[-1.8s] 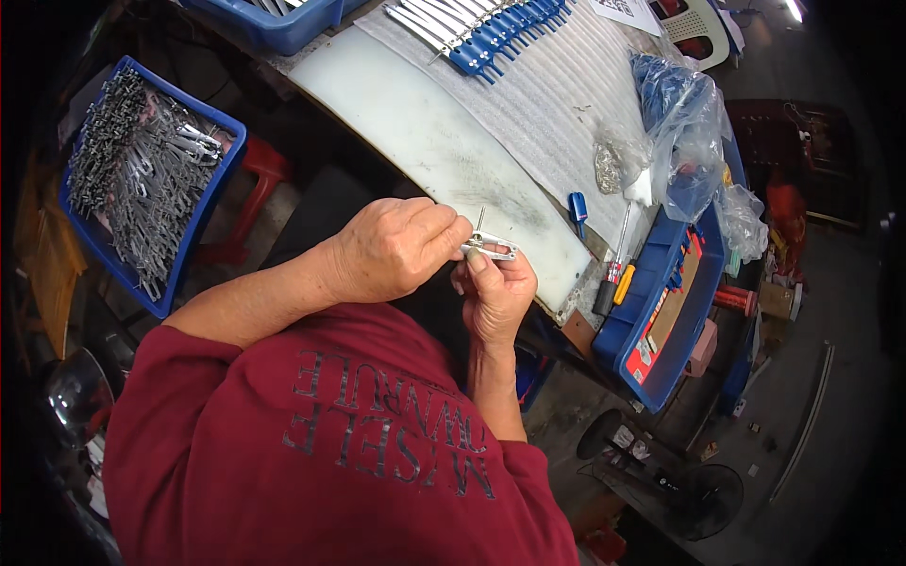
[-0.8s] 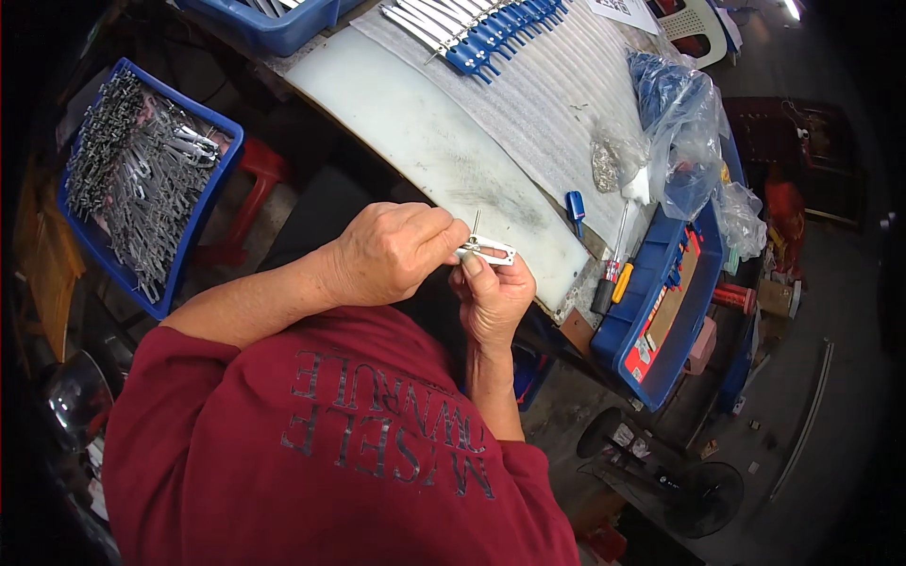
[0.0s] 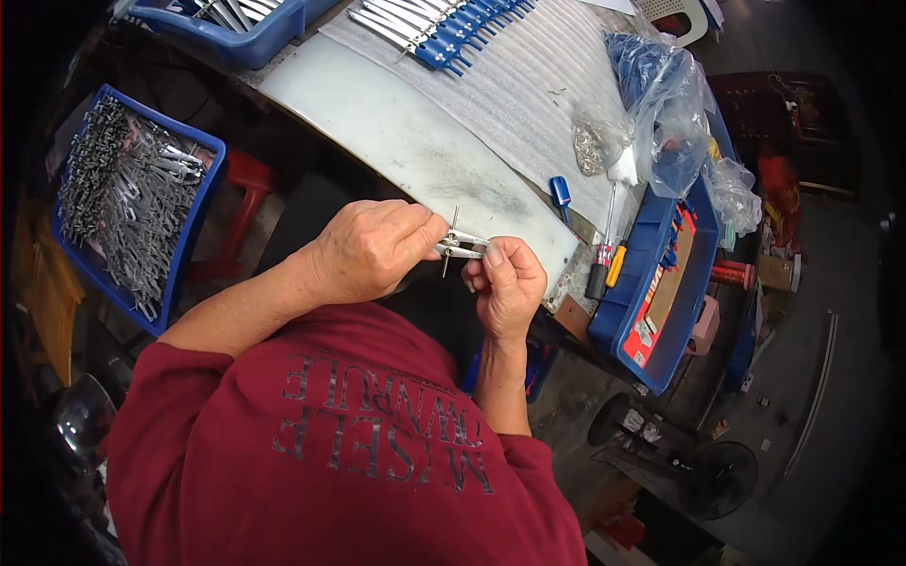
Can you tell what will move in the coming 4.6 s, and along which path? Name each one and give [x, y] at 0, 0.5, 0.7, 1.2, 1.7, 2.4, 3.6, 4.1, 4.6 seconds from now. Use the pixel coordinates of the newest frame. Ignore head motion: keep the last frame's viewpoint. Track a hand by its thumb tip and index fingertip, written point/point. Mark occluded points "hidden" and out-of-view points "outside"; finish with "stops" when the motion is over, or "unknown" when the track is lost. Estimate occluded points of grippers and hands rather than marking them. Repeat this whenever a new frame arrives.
silver metal drafting compass: [454, 243] [455, 239] [454, 230] [480, 209] [480, 159] [474, 164] [479, 160] [488, 161] [486, 195]
blue plastic compass cap: hidden hidden hidden hidden hidden hidden [658, 151] [634, 169] [570, 211]
left hand: [424, 251]/[436, 226] [429, 250]/[440, 224] [433, 240]/[441, 220] [456, 211]/[463, 197] [458, 167]/[464, 152] [451, 173]/[459, 155] [458, 168]/[460, 152] [463, 169]/[473, 151] [454, 197]/[468, 178]
right hand: [493, 248]/[483, 247] [487, 237]/[482, 248] [488, 232]/[481, 245] [511, 211]/[502, 226] [633, 147]/[623, 152] [640, 129]/[643, 128] [667, 145]/[658, 143] [638, 169]/[633, 158] [556, 217]/[562, 197]

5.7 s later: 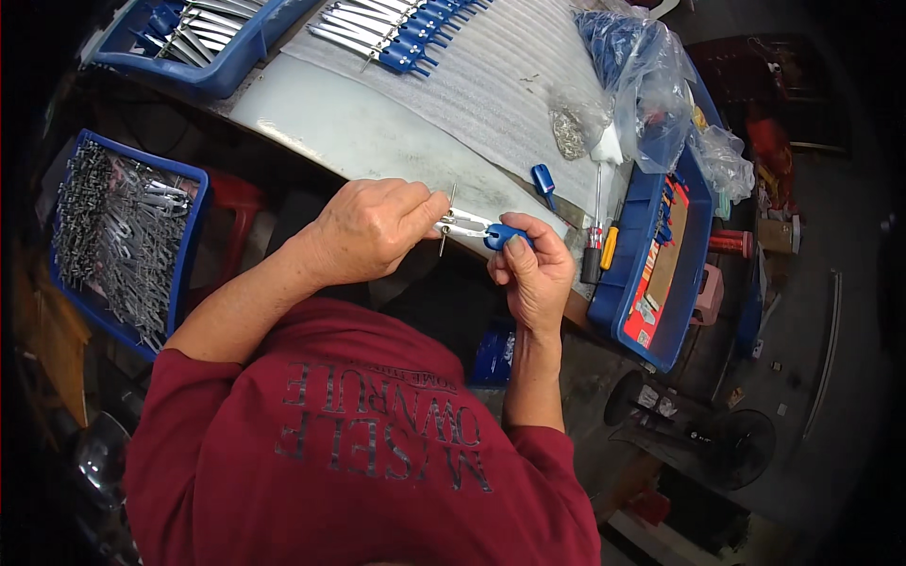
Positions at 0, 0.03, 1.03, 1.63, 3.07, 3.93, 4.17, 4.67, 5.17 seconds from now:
silver metal drafting compass: [453, 222] [452, 223] [448, 238] hidden [446, 262] [445, 267] [443, 267] [442, 273] [444, 261]
blue plastic compass cap: [507, 238] [506, 238] [504, 253] [491, 256] [477, 272] [475, 278] [472, 277] [466, 280] [471, 266]
left hand: [422, 233]/[437, 207] [422, 233]/[437, 207] [420, 248]/[430, 225] unknown
right hand: [508, 237]/[503, 217] [507, 238]/[503, 217] [505, 251]/[497, 233] [485, 258]/[487, 235] [459, 285]/[478, 251] [455, 292]/[473, 257] [451, 292]/[470, 257] [449, 292]/[467, 257] [452, 283]/[473, 249]

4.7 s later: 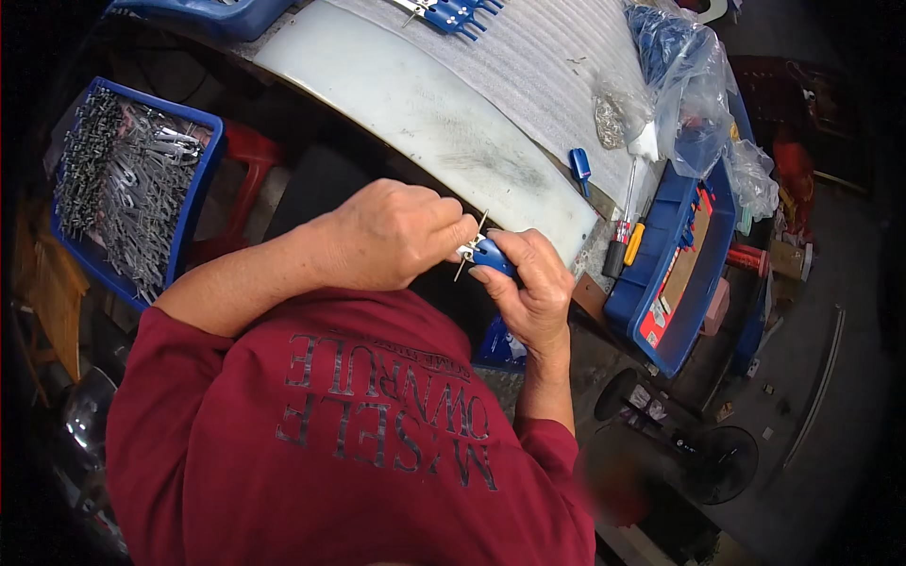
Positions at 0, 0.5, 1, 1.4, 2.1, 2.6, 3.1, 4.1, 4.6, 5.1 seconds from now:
silver metal drafting compass: [469, 248] [472, 234] [477, 232] stops
blue plastic compass cap: [493, 258] [499, 244] [505, 241] [500, 237] [498, 236] [499, 235] [496, 238] [495, 242] [499, 236] [501, 238]
left hand: [446, 253]/[459, 232] [447, 244]/[464, 220] [454, 243]/[464, 219] [450, 242]/[466, 212] [446, 239]/[465, 210] [450, 240]/[466, 210] [444, 240]/[460, 212] [444, 240]/[461, 217] [449, 240]/[467, 211] [446, 240]/[467, 211]
right hand: [473, 267]/[496, 233] [477, 258]/[504, 225] [482, 262]/[509, 222] [485, 255]/[511, 220] [486, 251]/[509, 221] [485, 250]/[508, 220] [482, 253]/[505, 225] [481, 262]/[499, 229] [487, 255]/[510, 222] [490, 257]/[512, 223]

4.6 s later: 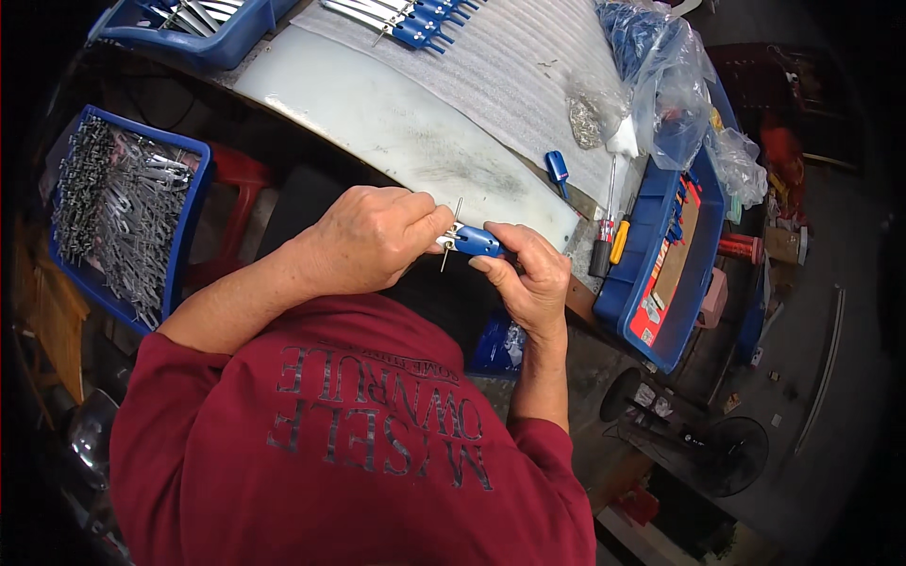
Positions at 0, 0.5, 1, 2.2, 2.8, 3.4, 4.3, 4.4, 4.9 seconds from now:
silver metal drafting compass: [450, 236] [451, 237] [451, 236] [451, 236] [449, 235] [452, 230] [447, 188] [448, 176] [454, 153]
blue plastic compass cap: [478, 243] [480, 245] [481, 243] [481, 241] [479, 242] [481, 238] [479, 193] [479, 181] [483, 157]
left hand: [429, 251]/[444, 221] [426, 251]/[444, 221] [433, 249]/[444, 221] [430, 250]/[444, 220] [428, 249]/[442, 223] [432, 243]/[446, 214] [426, 202]/[437, 178] [429, 187]/[437, 166] [436, 163]/[441, 144]
right hand: [468, 264]/[488, 229] [471, 265]/[490, 231] [471, 261]/[492, 227] [471, 263]/[492, 226] [471, 260]/[490, 228] [469, 257]/[491, 221] [510, 234]/[525, 203] [522, 224]/[534, 200] [577, 133]/[575, 130]

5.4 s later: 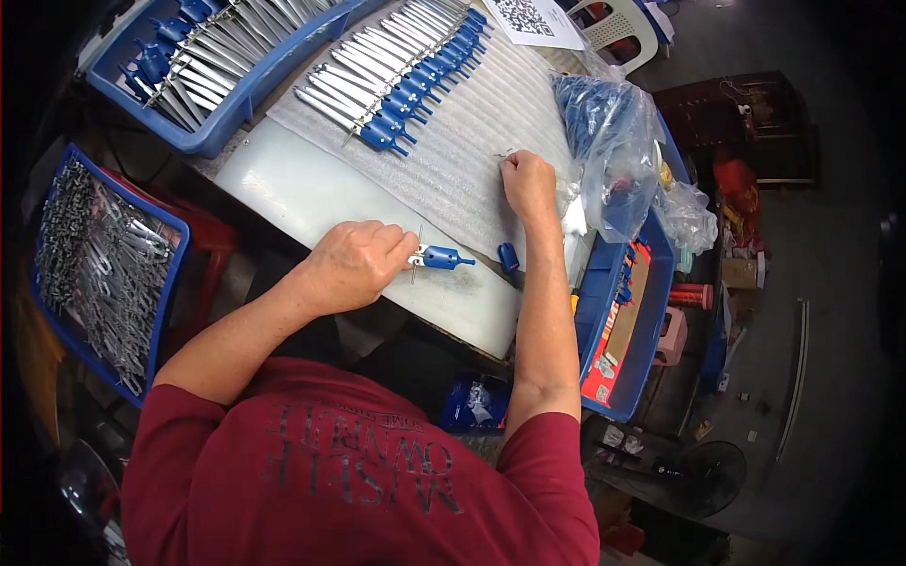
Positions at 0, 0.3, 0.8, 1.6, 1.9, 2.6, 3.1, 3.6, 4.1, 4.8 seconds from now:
right hand: [507, 162]/[508, 163] [508, 161]/[509, 162] [494, 193]/[493, 192] [476, 264]/[476, 269] [469, 269]/[472, 274] [458, 266]/[460, 265] [453, 265]/[462, 269] [506, 213]/[503, 218] [512, 157]/[512, 156] [513, 157]/[515, 160]

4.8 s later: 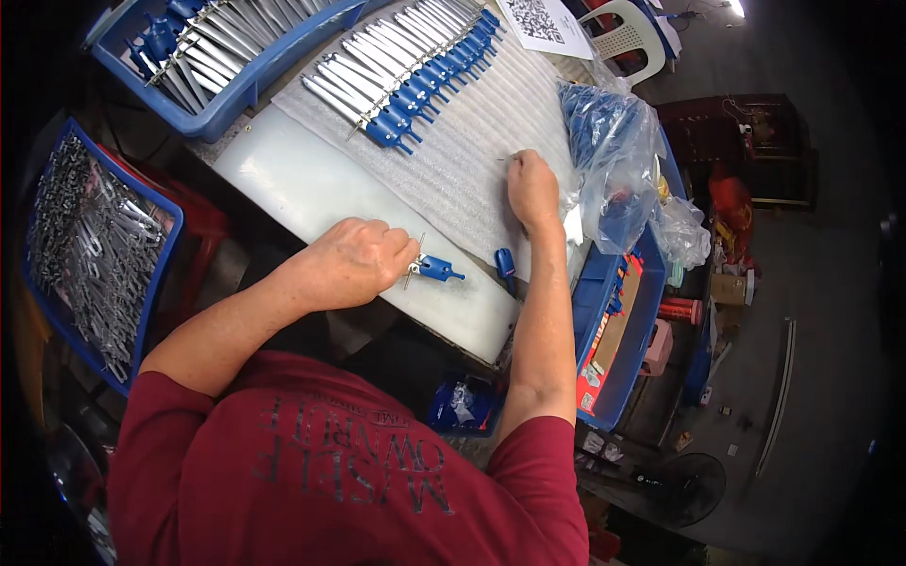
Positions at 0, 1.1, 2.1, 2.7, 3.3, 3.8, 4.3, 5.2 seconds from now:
silver metal drafting compass: [415, 263] [416, 259] [418, 258] [418, 259] [418, 265] [419, 283] [428, 293] [425, 312]
blue plastic compass cap: [437, 269] [437, 264] [438, 264] [437, 264] [439, 269] [442, 290] [448, 299] [446, 317]
left hand: [388, 265]/[398, 255] [390, 261]/[402, 249] [394, 261]/[402, 249] [393, 261]/[403, 248] [390, 264]/[399, 256] [397, 285]/[403, 272] [399, 291]/[403, 287] [400, 316]/[417, 297]
right hand: [515, 160]/[517, 163] [455, 268]/[462, 274] [451, 267]/[458, 272] [449, 265]/[460, 270] [452, 266]/[452, 267] [455, 285]/[445, 285] [464, 291]/[452, 294] [464, 310]/[454, 312]

